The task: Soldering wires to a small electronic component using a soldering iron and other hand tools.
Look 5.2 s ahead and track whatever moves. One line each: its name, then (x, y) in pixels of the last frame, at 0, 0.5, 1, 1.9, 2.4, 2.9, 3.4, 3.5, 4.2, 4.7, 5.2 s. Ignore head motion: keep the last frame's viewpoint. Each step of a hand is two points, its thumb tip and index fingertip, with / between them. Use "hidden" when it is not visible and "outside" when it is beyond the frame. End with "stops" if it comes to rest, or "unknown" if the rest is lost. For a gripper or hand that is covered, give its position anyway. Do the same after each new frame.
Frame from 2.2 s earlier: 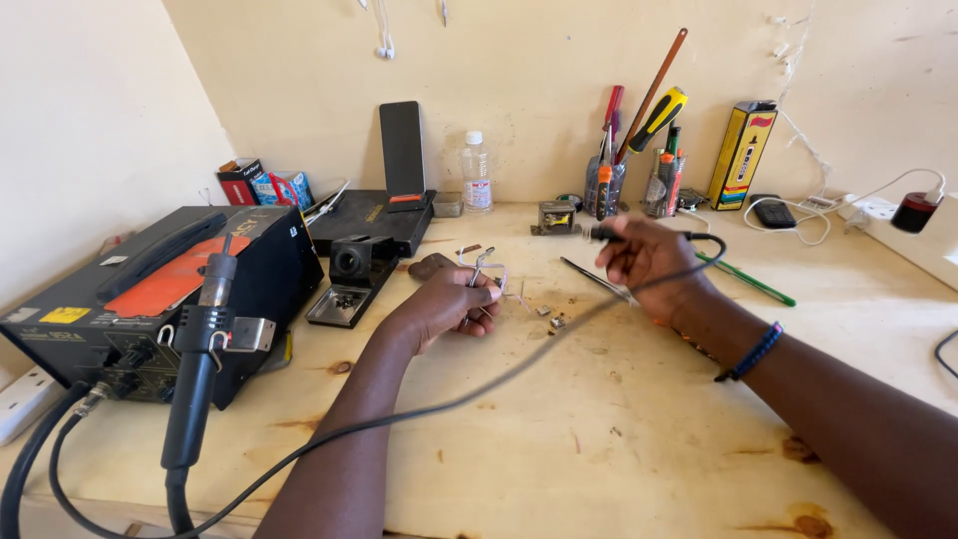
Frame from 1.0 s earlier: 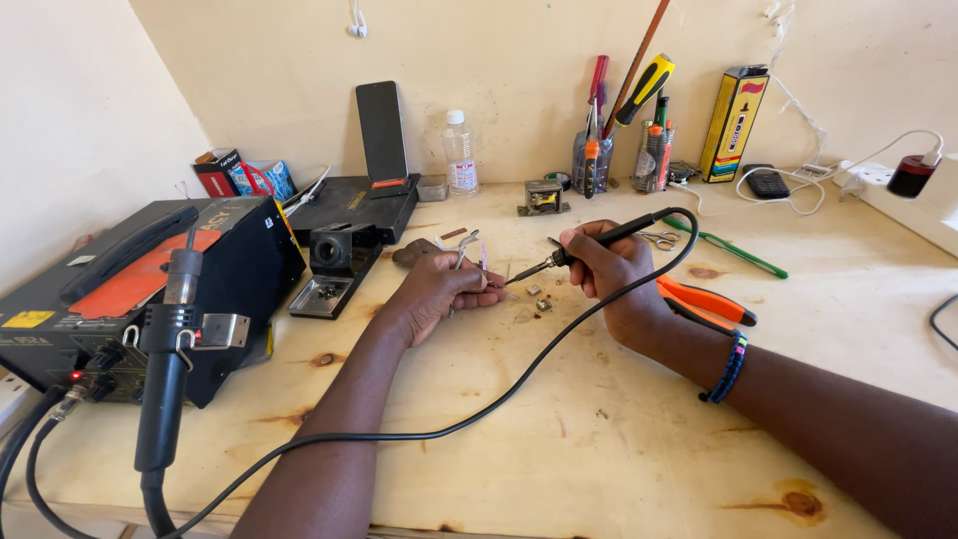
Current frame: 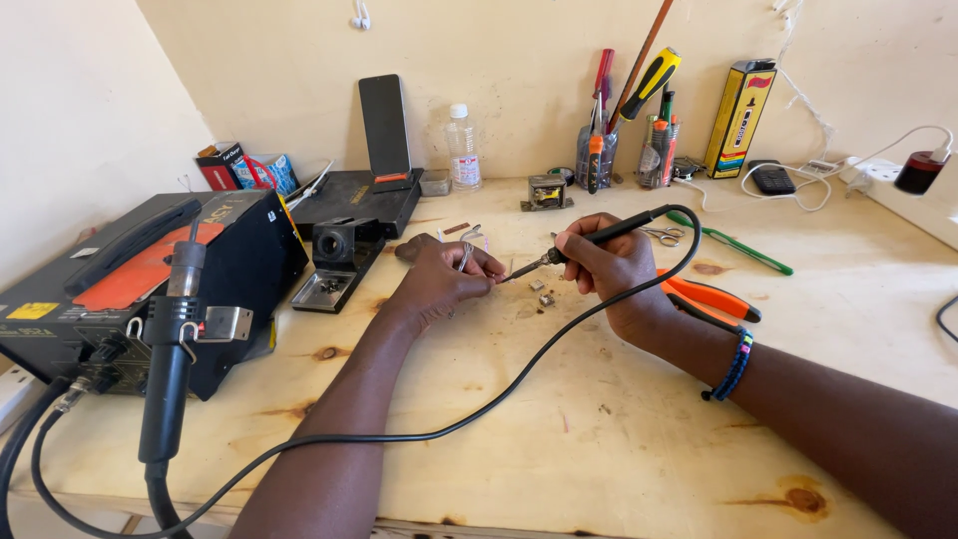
left hand: (492, 288)/(487, 285) (487, 280)/(488, 278) (482, 260)/(485, 261) (492, 267)/(484, 260) (493, 276)/(486, 259) (483, 267)/(487, 252) (467, 268)/(473, 263) (466, 270)/(473, 265) (474, 271)/(478, 260) stops
right hand: (558, 237)/(560, 240) (556, 234)/(558, 239) (557, 232)/(559, 238) (560, 230)/(562, 234) (560, 230)/(563, 235) (556, 232)/(560, 238) (548, 240)/(554, 239) (546, 241)/(552, 239) stops

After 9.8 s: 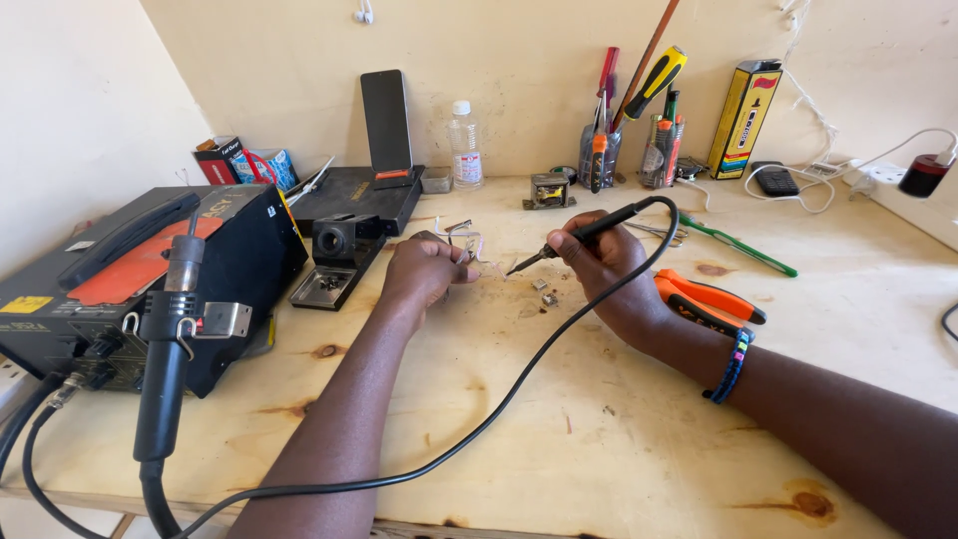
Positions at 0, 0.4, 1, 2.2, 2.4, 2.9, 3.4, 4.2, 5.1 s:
bent bundle of solder wire: (465, 260) (469, 260) (482, 276) (480, 295) (481, 296) (482, 297) (480, 293) stops
left hand: (472, 275)/(466, 259) (474, 277)/(469, 258) (493, 260)/(488, 243) (486, 274)/(495, 265) (487, 274)/(494, 265) (494, 280)/(494, 265) (490, 276)/(489, 262) stops

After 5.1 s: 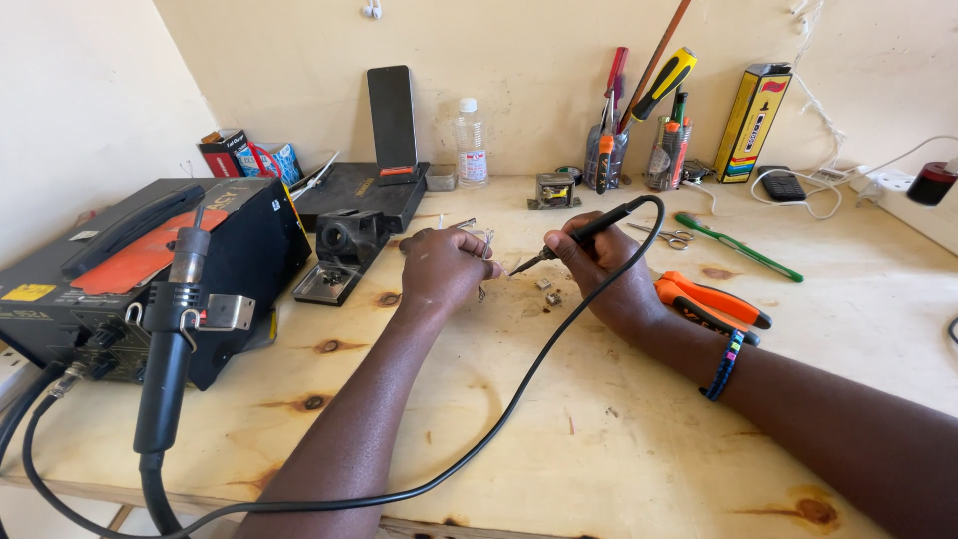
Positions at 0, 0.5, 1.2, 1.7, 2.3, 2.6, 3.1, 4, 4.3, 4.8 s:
left hand: (497, 271)/(493, 256) (497, 272)/(493, 258) (493, 272)/(491, 257) (492, 272)/(491, 256) (488, 270)/(489, 258) (477, 266)/(476, 252) stops

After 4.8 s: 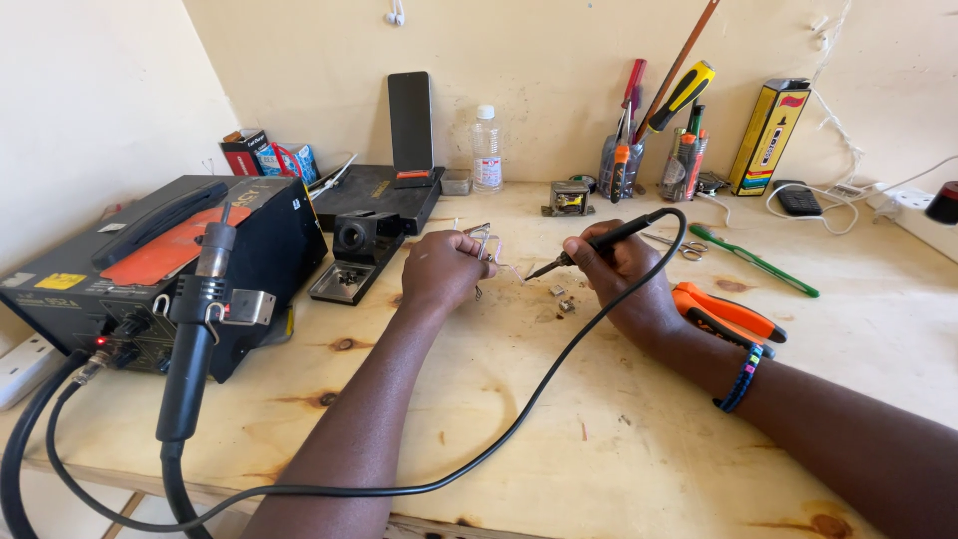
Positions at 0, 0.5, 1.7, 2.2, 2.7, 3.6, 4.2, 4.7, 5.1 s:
black soldering iron: (588, 249) (606, 214) (474, 210) (586, 191) (611, 225) (609, 221) (586, 226) (594, 226) (585, 224)
bent bundle of solder wire: (477, 289) (422, 210) hidden (431, 306) stops
short thin wire: (513, 271) (513, 271) (513, 271) (513, 271) (513, 271) (539, 254) (556, 261) (539, 265) (545, 265)
brown stone: (434, 245) (434, 245) (421, 262) (435, 261) (426, 258) stops
left hand: (486, 274)/(487, 260) (436, 232)/(434, 222) (405, 239)/(404, 249) (423, 235)/(426, 235) (505, 272)/(501, 281) (535, 259)/(536, 252) (553, 269)/(551, 259) (529, 257)/(531, 257) (533, 257)/(533, 254)
right hand: (572, 238)/(577, 245) (596, 201)/(598, 215) (447, 209)/(466, 226) (554, 196)/(560, 178) (589, 229)/(588, 218) (578, 246)/(581, 211) (554, 268)/(564, 213) (561, 263)/(575, 211) (552, 273)/(566, 209)

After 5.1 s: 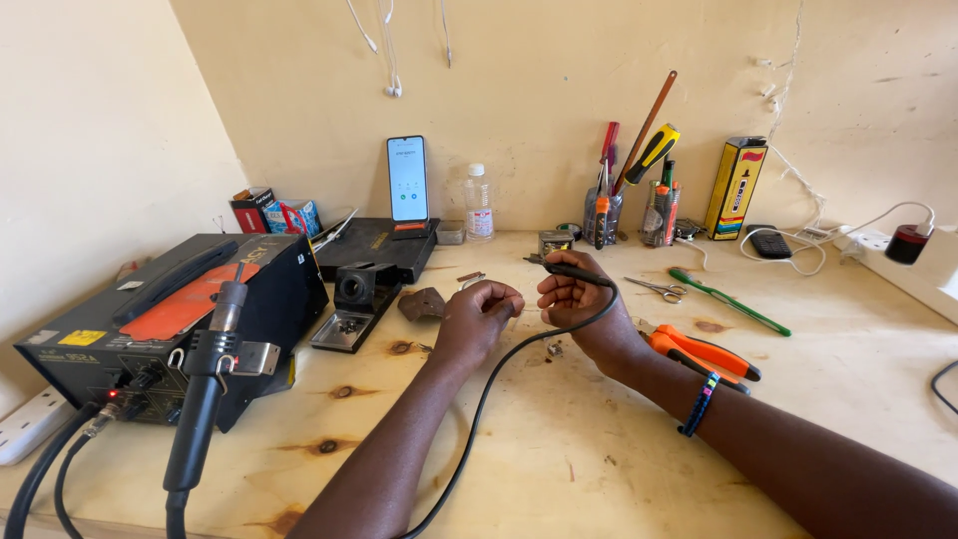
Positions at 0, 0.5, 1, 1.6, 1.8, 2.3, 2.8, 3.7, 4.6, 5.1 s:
black soldering iron: (566, 269) (567, 271) (576, 270) (567, 271) (564, 276) (580, 269) (570, 214) (332, 283) (321, 305) (321, 305)
short thin wire: (528, 308) (529, 307) (525, 304) (528, 308) (531, 309) (517, 300) (542, 327) hidden (537, 296) (534, 306)
left hand: (519, 300)/(519, 298) (519, 300)/(519, 295) (514, 297)/(511, 290) (520, 299)/(520, 292) (522, 301)/(522, 294) (512, 296)/(511, 291) (535, 320)/(536, 317) (520, 317)/(517, 311) (526, 289)/(529, 287) (527, 298)/(532, 298)
right hand: (538, 315)/(548, 256) (541, 312)/(549, 260) (548, 306)/(560, 257) (534, 313)/(546, 260) (536, 310)/(544, 265) (548, 296)/(559, 256) (554, 212)/(551, 211) (339, 292)/(343, 284) (575, 304)/(572, 297) (577, 300)/(572, 295)

